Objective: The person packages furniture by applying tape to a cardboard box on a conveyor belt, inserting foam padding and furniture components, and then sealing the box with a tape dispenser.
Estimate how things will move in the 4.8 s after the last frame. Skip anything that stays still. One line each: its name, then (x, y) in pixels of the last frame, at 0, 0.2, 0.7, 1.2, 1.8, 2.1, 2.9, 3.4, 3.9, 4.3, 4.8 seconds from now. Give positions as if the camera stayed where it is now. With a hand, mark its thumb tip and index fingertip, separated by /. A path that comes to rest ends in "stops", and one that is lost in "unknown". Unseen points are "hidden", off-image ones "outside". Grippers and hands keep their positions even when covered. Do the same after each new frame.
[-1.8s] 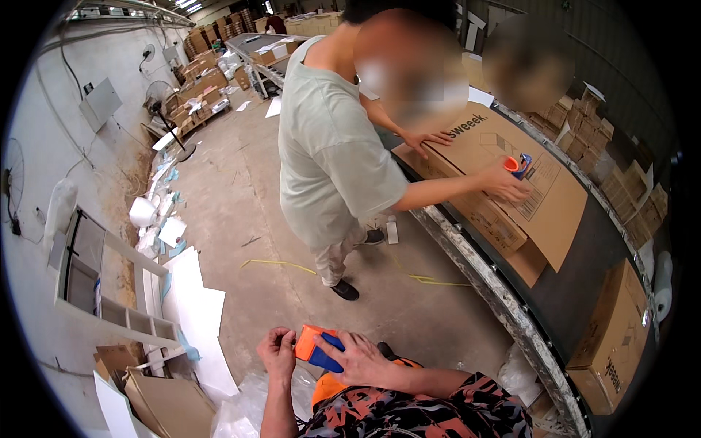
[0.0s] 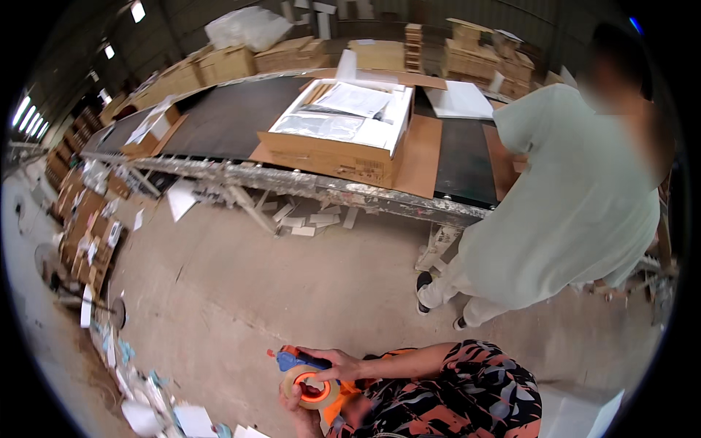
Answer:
orange and blue tape dispenser: (307, 378) (281, 317) (238, 218) (255, 140) (274, 134) (287, 124) (229, 134) (241, 145) (247, 148) (284, 127) (333, 140)
white foam sheet: (459, 100) (459, 100) (459, 100) (467, 103) (482, 85) (502, 60) (365, 134) (362, 132) (376, 136) (377, 125) (383, 132)
left hand: (296, 387)/(296, 374) (268, 320)/(266, 318) (220, 225)/(232, 224) (235, 143)/(241, 144) (257, 136)/(263, 137) (266, 129)/(276, 132) (211, 144)/(223, 142) (222, 154)/(235, 153) (229, 154)/(240, 158) (267, 134)/(278, 129) (313, 139)/(328, 131)
right hand: (316, 379)/(299, 348) (323, 301)/(323, 279) (439, 155)/(441, 155) (433, 125)/(456, 117) (481, 96)/(483, 89) (506, 62)/(507, 54) (403, 158)/(392, 143) (333, 144)/(335, 126) (335, 144)/(344, 130) (330, 131)/(347, 106) (328, 151)/(362, 126)

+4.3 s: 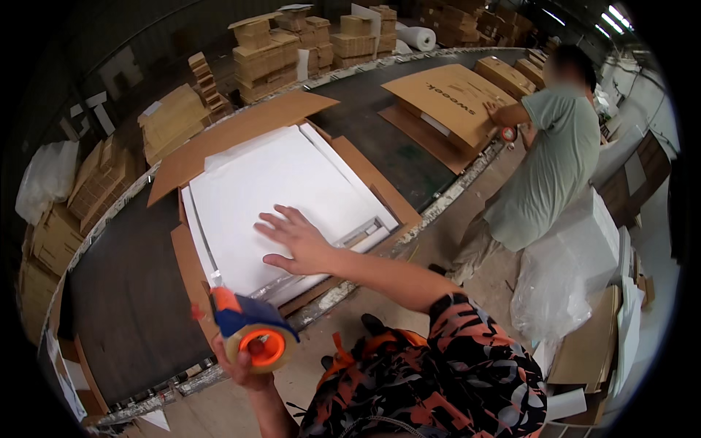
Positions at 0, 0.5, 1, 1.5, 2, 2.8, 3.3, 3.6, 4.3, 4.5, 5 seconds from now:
orange and blue tape dispenser: (252, 331) (340, 301) (370, 312) (357, 318) (421, 310) (426, 175) (451, 147) stops
sweeek cardboard box with furniture parts: (287, 210) (287, 210) (287, 210) (287, 210) (287, 210) (287, 210) (301, 205) (304, 200) (309, 205) (319, 196) (309, 179)
left hand: (239, 353)/(231, 328) (317, 320)/(300, 284) (280, 300)/(283, 304) (319, 412)/(339, 401) outside (305, 315)/(276, 269) (290, 317)/(272, 288) (299, 310)/(274, 278) (344, 281)/(328, 260) (361, 277)/(344, 250) (361, 288)/(351, 258)
right hand: (275, 270)/(264, 222) (359, 318)/(349, 252) (387, 336)/(358, 309) (375, 334)/(356, 311) (435, 317)/(424, 280) (430, 174)/(434, 164) (386, 270)/(367, 220) (380, 261)/(357, 206) (369, 188)/(354, 159) (363, 87)/(374, 78) (359, 83)/(362, 78)

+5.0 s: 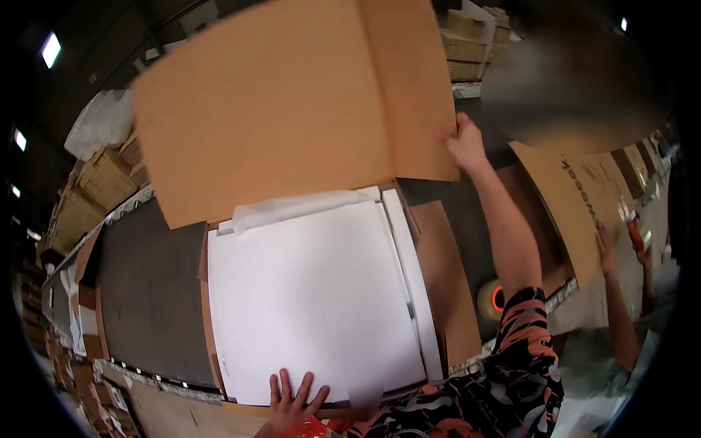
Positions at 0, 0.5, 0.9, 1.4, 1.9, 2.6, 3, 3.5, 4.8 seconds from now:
orange and blue tape dispenser: (493, 299) (493, 299) (493, 299) (493, 299) (493, 299) (493, 299) (493, 299) (551, 340) (482, 379)
sweeek cardboard box with furniture parts: (318, 274) (342, 292) (349, 294) (343, 271) (367, 286) (380, 285) (357, 281) (360, 272) (374, 272)
left hand: (323, 412)/(326, 387) (336, 399)/(329, 366) (350, 425)/(351, 403) (338, 390)/(346, 353) (369, 323)/(359, 285) (391, 274)/(391, 235) (386, 389)/(412, 351) (394, 385)/(426, 346) (406, 375)/(443, 345)
right hand: (439, 134)/(447, 126) (410, 396)/(434, 372) (423, 381)/(435, 366) (396, 396)/(412, 387) (408, 369)/(426, 350) (420, 380)/(426, 362) (529, 318)/(537, 312) (552, 345)/(560, 324) (488, 406)/(491, 376)

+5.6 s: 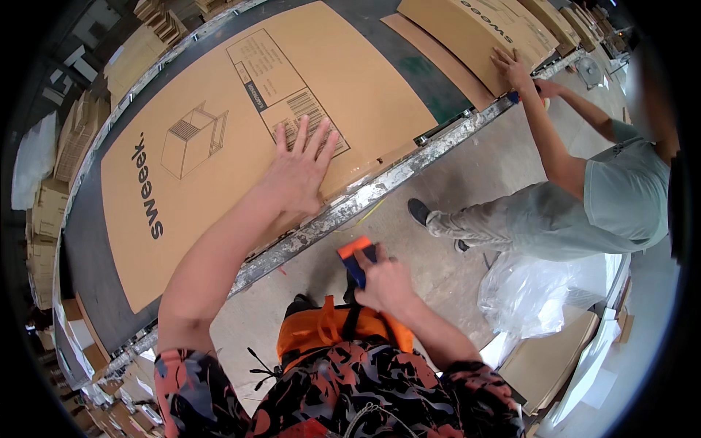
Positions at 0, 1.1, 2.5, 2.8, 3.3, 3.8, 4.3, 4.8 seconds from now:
orange and blue tape dispenser: (360, 262) (373, 93) (373, 93) (378, 103) (295, 135) (299, 229) (325, 235) (283, 167)
sweeek cardboard box with furniture parts: (246, 137) (259, 133) (281, 120) (278, 130) (304, 108) stops
left hand: (308, 201)/(329, 137) (211, 261)/(209, 250) (236, 266)/(213, 228) (238, 264)/(216, 228) (244, 259)/(221, 225) (252, 251)/(228, 216) (256, 244)/(233, 207) (266, 242)/(243, 209)
right hand: (363, 286)/(363, 251) (193, 118)/(199, 86) (274, 237)/(255, 204) (392, 97)/(416, 83) (246, 155)/(247, 109) (235, 252)/(248, 224) (286, 295)/(267, 237) (213, 176)/(233, 149)

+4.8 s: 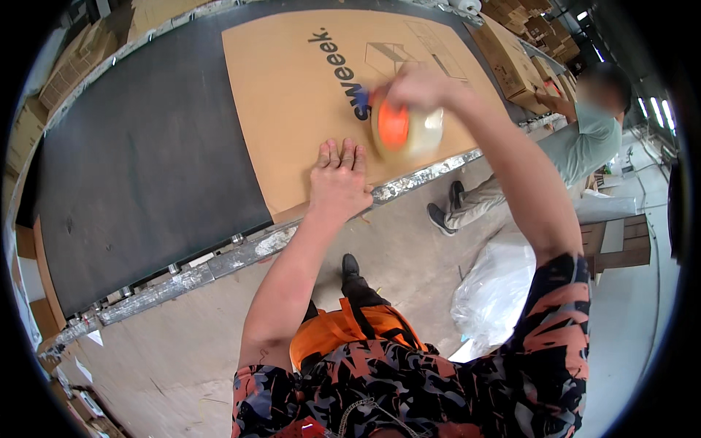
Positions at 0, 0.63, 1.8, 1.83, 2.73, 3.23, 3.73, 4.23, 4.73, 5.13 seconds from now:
orange and blue tape dispenser: (399, 123) (411, 209) (387, 194) (383, 190) (453, 113) (455, 182) (427, 171) (472, 239) (473, 126) (447, 95)
left hand: (362, 185)/(356, 146) (362, 182)/(357, 142) (377, 173)/(376, 127) (380, 172)/(379, 126) (418, 160)/(431, 117) (415, 161)/(426, 117) (414, 160)/(426, 114) (433, 150)/(427, 113) (455, 138)/(428, 91) (457, 116)/(424, 90)
right hand: (402, 96)/(402, 87) (431, 224)/(422, 197) (376, 211)/(380, 194) (377, 203)/(383, 189) (472, 102)/(465, 97) (484, 197)/(475, 172) (442, 188)/(440, 182) (486, 248)/(489, 227) (509, 134)/(502, 111) (462, 82)/(457, 79)

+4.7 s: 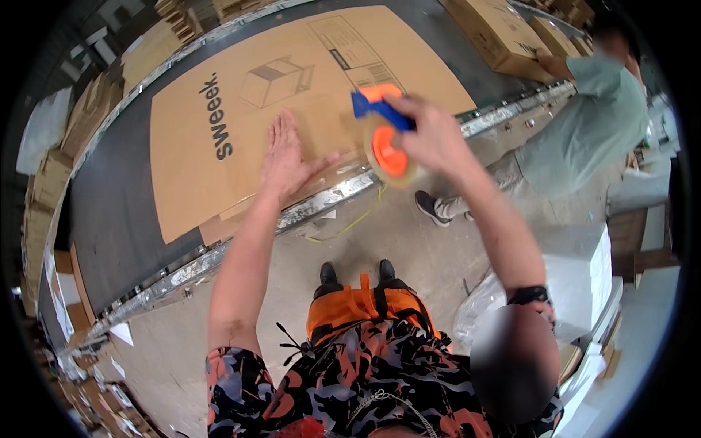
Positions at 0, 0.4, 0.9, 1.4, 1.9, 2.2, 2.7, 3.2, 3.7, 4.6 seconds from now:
orange and blue tape dispenser: (384, 131) (339, 97) (378, 194) (361, 188) (423, 251) (461, 247) (443, 237) (438, 238) (476, 222) (494, 239)
left hand: (334, 159)/(289, 113) (315, 135)/(277, 116) (333, 134)/(316, 102) (342, 181)/(371, 170) (344, 199)/(360, 172) (321, 198)/(301, 159) (309, 187)/(285, 141) (318, 182)/(297, 139) (511, 256)/(498, 99) (331, 237)/(324, 236)
right hand: (398, 137)/(389, 104) (320, 87)/(327, 82) (384, 201)/(383, 186) (361, 217)/(362, 191) (429, 277)/(422, 245) (465, 271)/(461, 242) (443, 264)/(446, 232) (438, 264)/(444, 228) (471, 245)/(481, 214) (495, 257)/(501, 230)

